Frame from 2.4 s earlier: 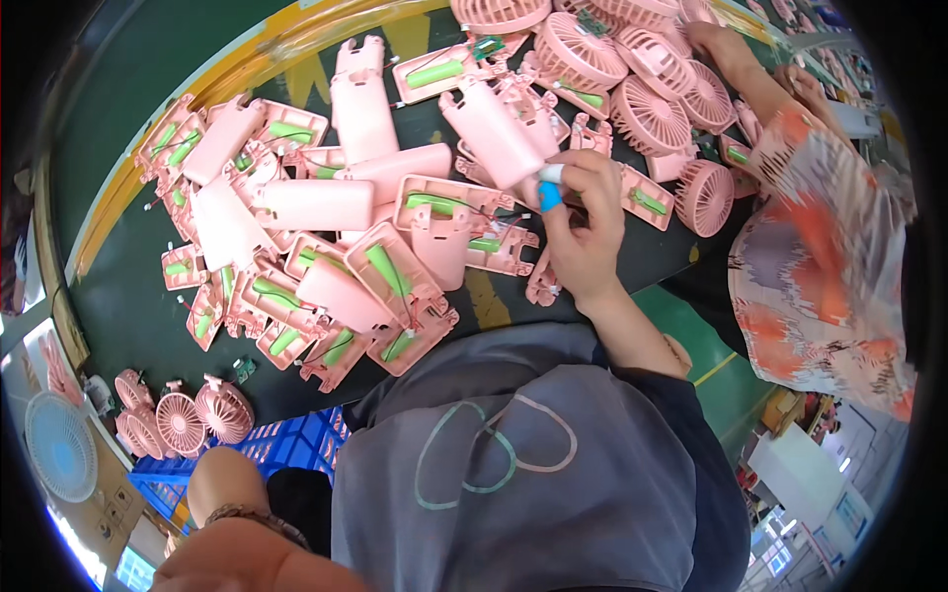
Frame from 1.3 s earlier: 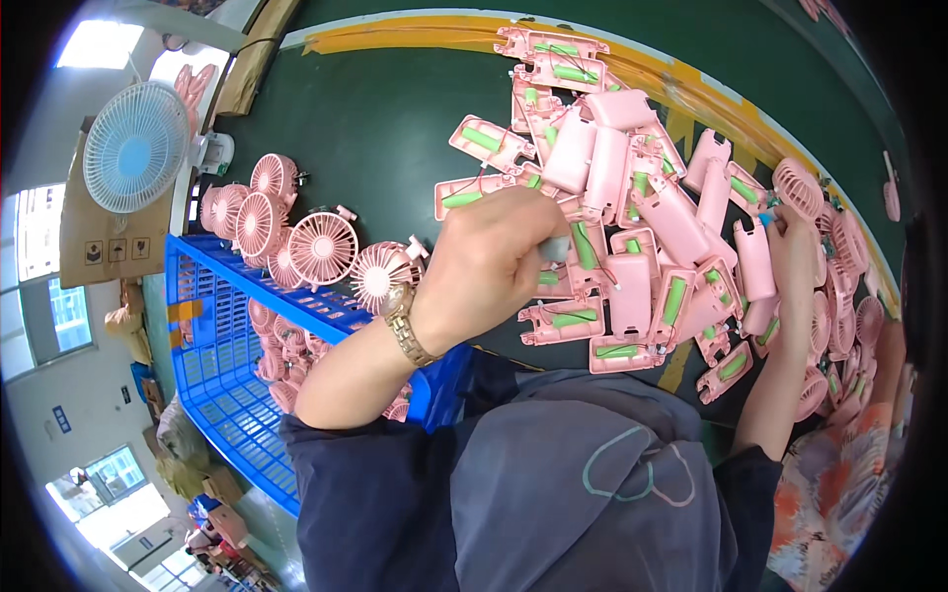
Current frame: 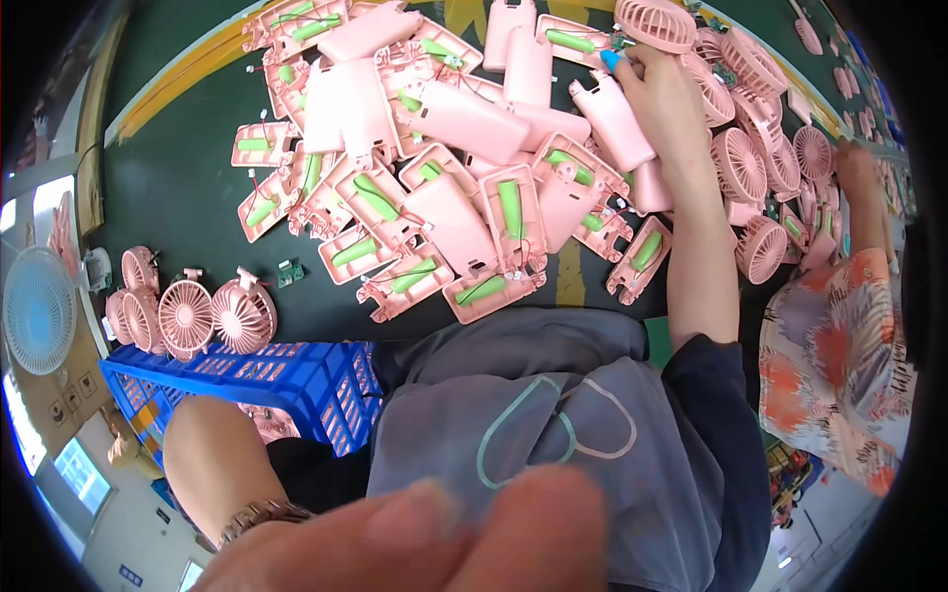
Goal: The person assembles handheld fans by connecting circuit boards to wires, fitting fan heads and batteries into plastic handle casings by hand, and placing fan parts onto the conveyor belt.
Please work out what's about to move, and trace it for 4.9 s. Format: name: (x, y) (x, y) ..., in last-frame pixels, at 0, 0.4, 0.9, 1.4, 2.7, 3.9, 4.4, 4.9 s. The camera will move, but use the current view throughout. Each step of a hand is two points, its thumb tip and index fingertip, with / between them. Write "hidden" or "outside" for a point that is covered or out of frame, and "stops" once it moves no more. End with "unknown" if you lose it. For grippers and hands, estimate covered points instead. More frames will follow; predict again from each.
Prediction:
pink fan head with circuit board: (244, 315) (244, 315) (244, 315) hidden (412, 151) (401, 170) outside hidden
pink handle casing with battery: (615, 123) (615, 123) (601, 117) (473, 114) (480, 190) (480, 312) hidden outside
left hand: outside outside/(597, 582) (71, 485)/(63, 444) (290, 290)/(279, 255) (363, 170)/(365, 126) (386, 283)/(388, 263) (149, 216)/(129, 179) (231, 309)/(192, 258)
right hand: (605, 54)/(614, 50) (608, 53)/(616, 47) (624, 50)/(625, 33) (476, 61)/(463, 44) (536, 151)/(498, 129) (489, 246)/(492, 227) outside (409, 66)/(387, 47)

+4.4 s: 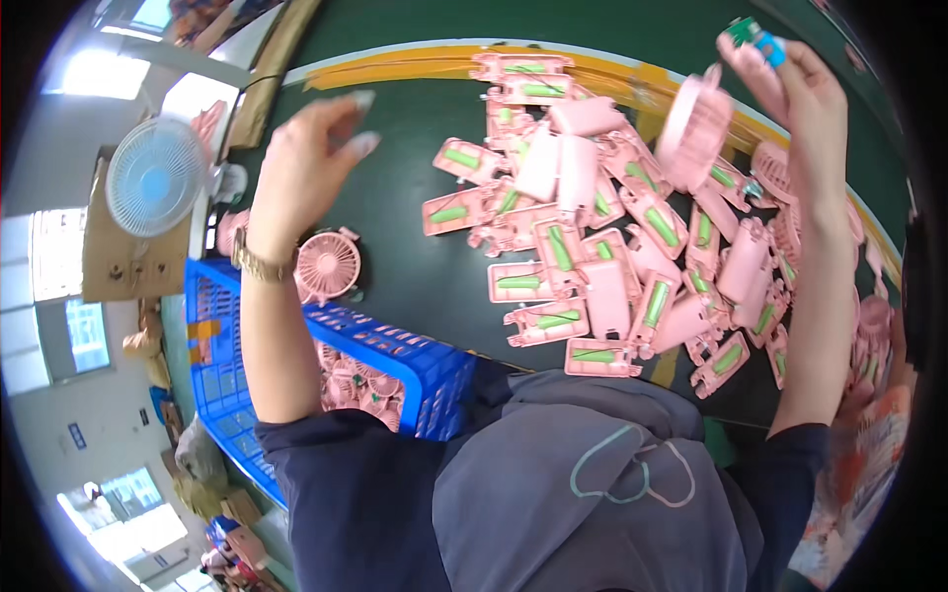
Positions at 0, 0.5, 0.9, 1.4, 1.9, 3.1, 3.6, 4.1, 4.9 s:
pink fan head with circuit board: (693, 133) (710, 40) (710, 40) (710, 40) (710, 40) hidden hidden hidden hidden
pink handle casing with battery: (755, 77) (712, 69) (712, 69) (712, 69) (712, 69) (712, 69) (712, 69) (712, 69) hidden
pink fan head with circuit board: (327, 265) (335, 271) (367, 189) (392, 195) (381, 187) hidden (629, 325) (636, 321) (597, 185)
pink handle casing with battery: (456, 212) (456, 212) (447, 211) (448, 235) (424, 234) (639, 353) (652, 361) (654, 365) (641, 377)
left hand: (371, 155)/(365, 115) (371, 273)/(352, 212) (377, 172)/(363, 143) (379, 135)/(362, 102) (361, 129)/(364, 106) (602, 309)/(633, 276) (602, 300)/(622, 273) (598, 303)/(627, 286) (605, 335)/(632, 316)
right hand: (769, 47)/(748, 45) (622, 159)/(609, 136) (482, 196)/(474, 188) (456, 202)/(452, 189) (444, 208)/(428, 200) (654, 318)/(659, 300) (659, 322)/(658, 317) (657, 325)/(658, 312) (649, 326)/(668, 314)

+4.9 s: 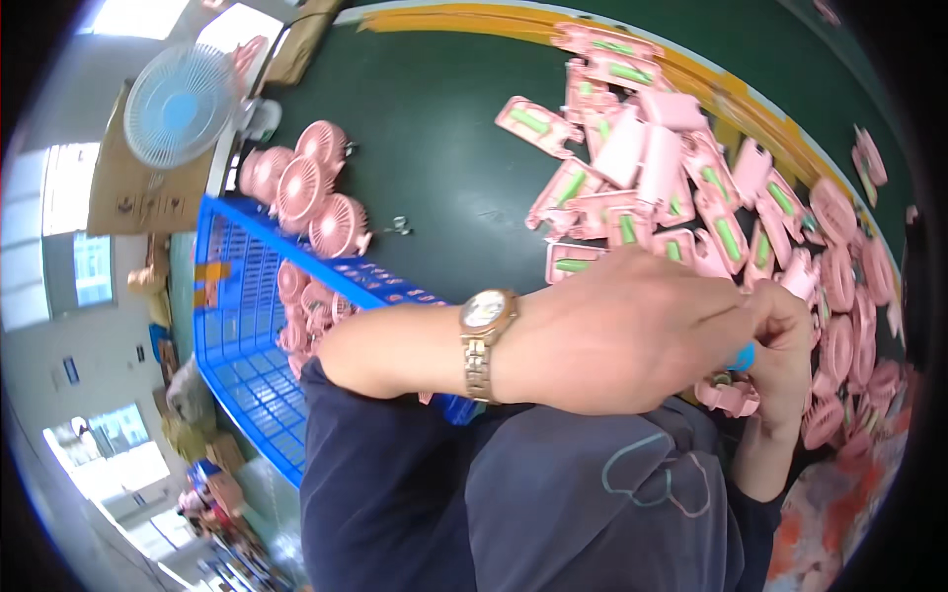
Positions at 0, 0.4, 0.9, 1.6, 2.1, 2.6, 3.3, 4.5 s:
pink fan head with circuit board: (673, 184) (690, 135) (884, 172) stops
pink handle casing with battery: (729, 394) (813, 148) (873, 197) stops
pink fan head with circuit board: hidden hidden hidden hidden hidden (609, 312) hidden (624, 257)
pink handle casing with battery: hidden hidden hidden (720, 315) (633, 362) (643, 388) (629, 377) (632, 375)
left hand: (681, 342)/(715, 328) (382, 133)/(391, 92) (341, 120)/(325, 113) (702, 217)/(716, 173) (710, 288)/(729, 262) (686, 272)/(732, 262) (696, 290)/(713, 249) (695, 294)/(712, 273)
right hand: (718, 338)/(734, 329) (821, 121)/(802, 104) (718, 155)/(713, 147) (774, 275)/(770, 245) (733, 317)/(742, 306) (738, 323)/(734, 305) (733, 319)/(735, 303) (720, 319)/(732, 293)

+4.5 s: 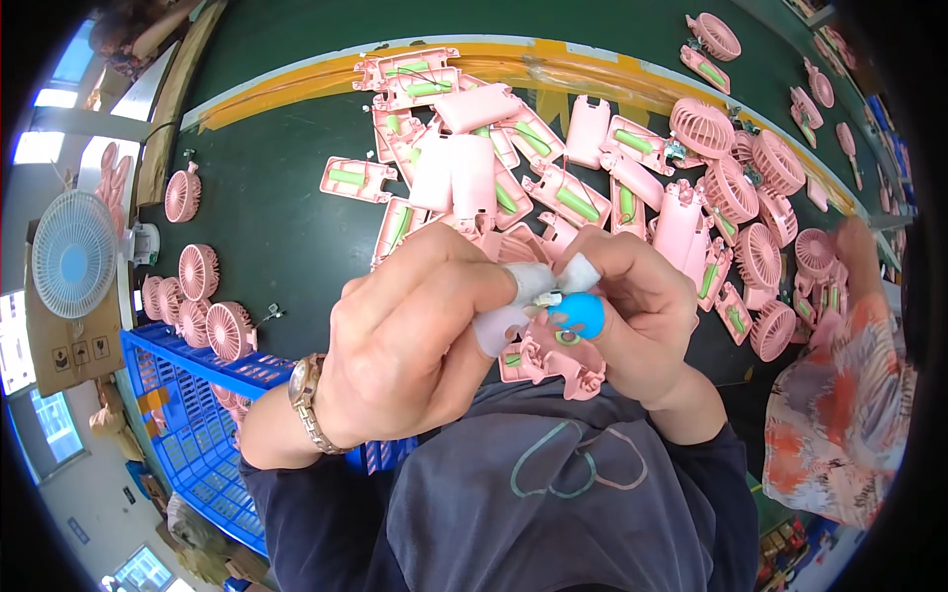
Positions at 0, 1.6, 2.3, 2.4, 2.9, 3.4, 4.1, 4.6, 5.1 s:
pink fan head with circuit board: (518, 252) (614, 291) outside stops
pink handle casing with battery: (566, 360) (662, 275) (610, 36) stops
pink fan head with circuit board: (182, 194) (182, 194) (182, 194) (182, 186) (420, 86) (568, 253) (576, 289) (577, 318) (569, 318)
pink handle casing with battery: (570, 198) (570, 198) (570, 198) (558, 200) (605, 228) (608, 350) (623, 337) (633, 330) (635, 330)
left hand: (507, 305)/(513, 280) (509, 284)/(505, 260) (209, 147)/(202, 145) (224, 149)/(215, 144) (353, 133)/(327, 64) (546, 307)/(576, 273) (521, 261)/(529, 221) (538, 281)/(532, 221) (527, 281)/(524, 247)
right hand: (555, 315)/(563, 282) (544, 269)/(552, 241) (597, 134)/(600, 131) (583, 179)/(578, 162) (625, 212)/(613, 197) (588, 304)/(581, 287) (592, 293)/(581, 269) (589, 281)/(576, 253) (582, 289)/(582, 265)

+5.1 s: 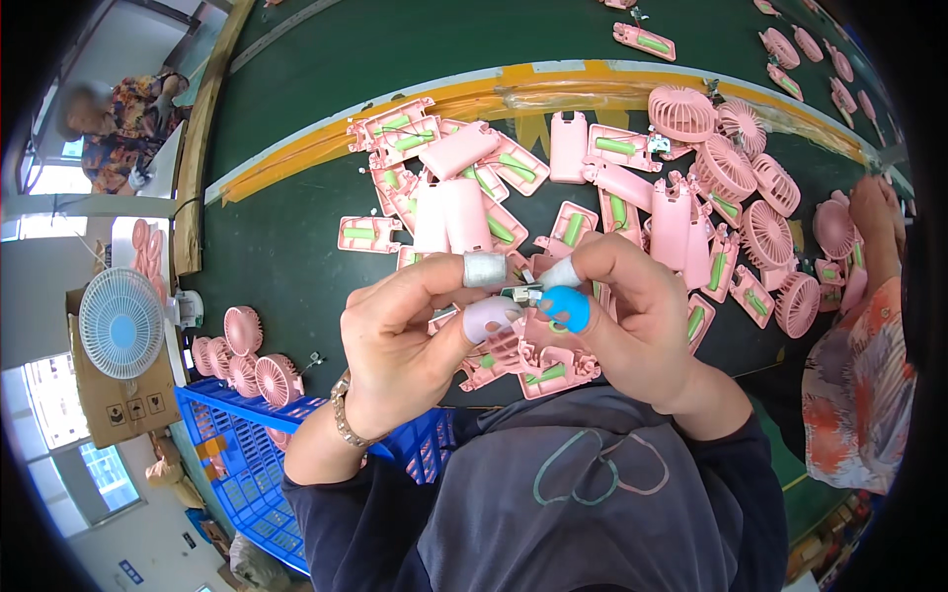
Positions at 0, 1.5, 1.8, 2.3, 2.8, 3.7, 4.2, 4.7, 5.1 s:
pink fan head with circuit board: (507, 343) (481, 292) (492, 36) (611, 24) stops
pink handle casing with battery: (563, 348) (525, 288) outside (655, 6) stops
pink fan head with circuit board: (279, 379) (279, 379) (279, 379) (279, 379) (279, 379) (279, 379) (276, 375) (275, 371) (296, 317)
left hand: (501, 310)/(493, 281) (468, 230)/(467, 208) outside (332, 230)/(329, 191) (301, 362)/(277, 326) (304, 364)/(276, 332) (318, 398)/(294, 327) (290, 388)/(274, 346) (323, 336)/(289, 290)
right hand: (551, 310)/(552, 287) (560, 251)/(558, 205) outside unknown

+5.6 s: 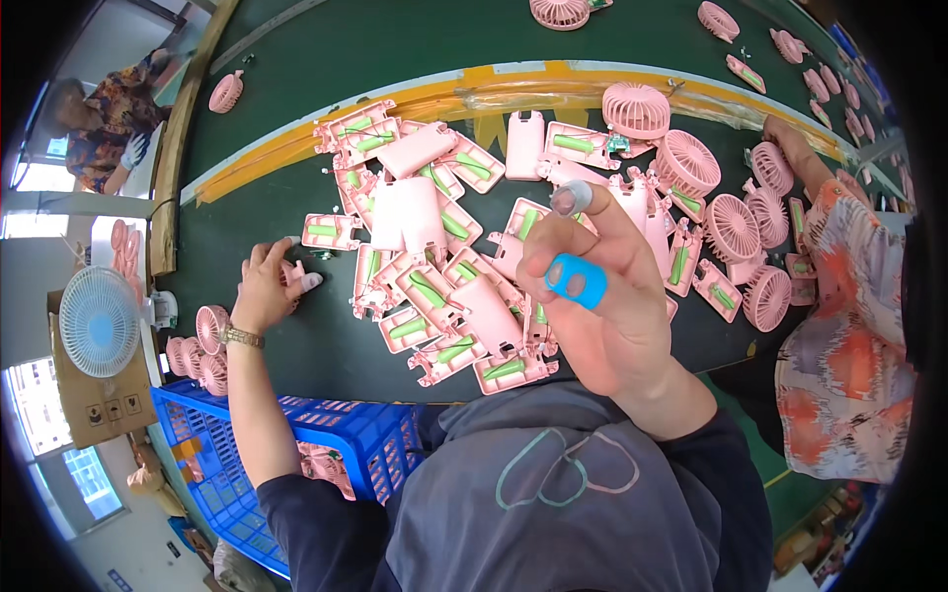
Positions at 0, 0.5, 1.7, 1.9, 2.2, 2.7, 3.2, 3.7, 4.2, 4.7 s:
pink fan head with circuit board: (290, 278) hidden (257, 276) (257, 276) (257, 276) (257, 276) (257, 276) (269, 295) (269, 280) (321, 271)
left hand: (313, 287)/(291, 242) (308, 272)/(298, 232) (446, 353)/(448, 334) (446, 350)/(454, 334) (446, 347)/(453, 334) (443, 346)/(451, 336) (426, 334)/(442, 331) (286, 261)/(262, 236) (252, 224)/(253, 217) (309, 199)/(312, 174)
right hand: (569, 273)/(559, 189) (557, 247)/(545, 188) (487, 341)/(497, 273) (489, 342)/(499, 275) (490, 345)/(505, 275) (488, 350)/(502, 273) (480, 342)/(492, 267) (598, 259)/(589, 226) (526, 174)/(516, 146) (465, 157)/(458, 142)

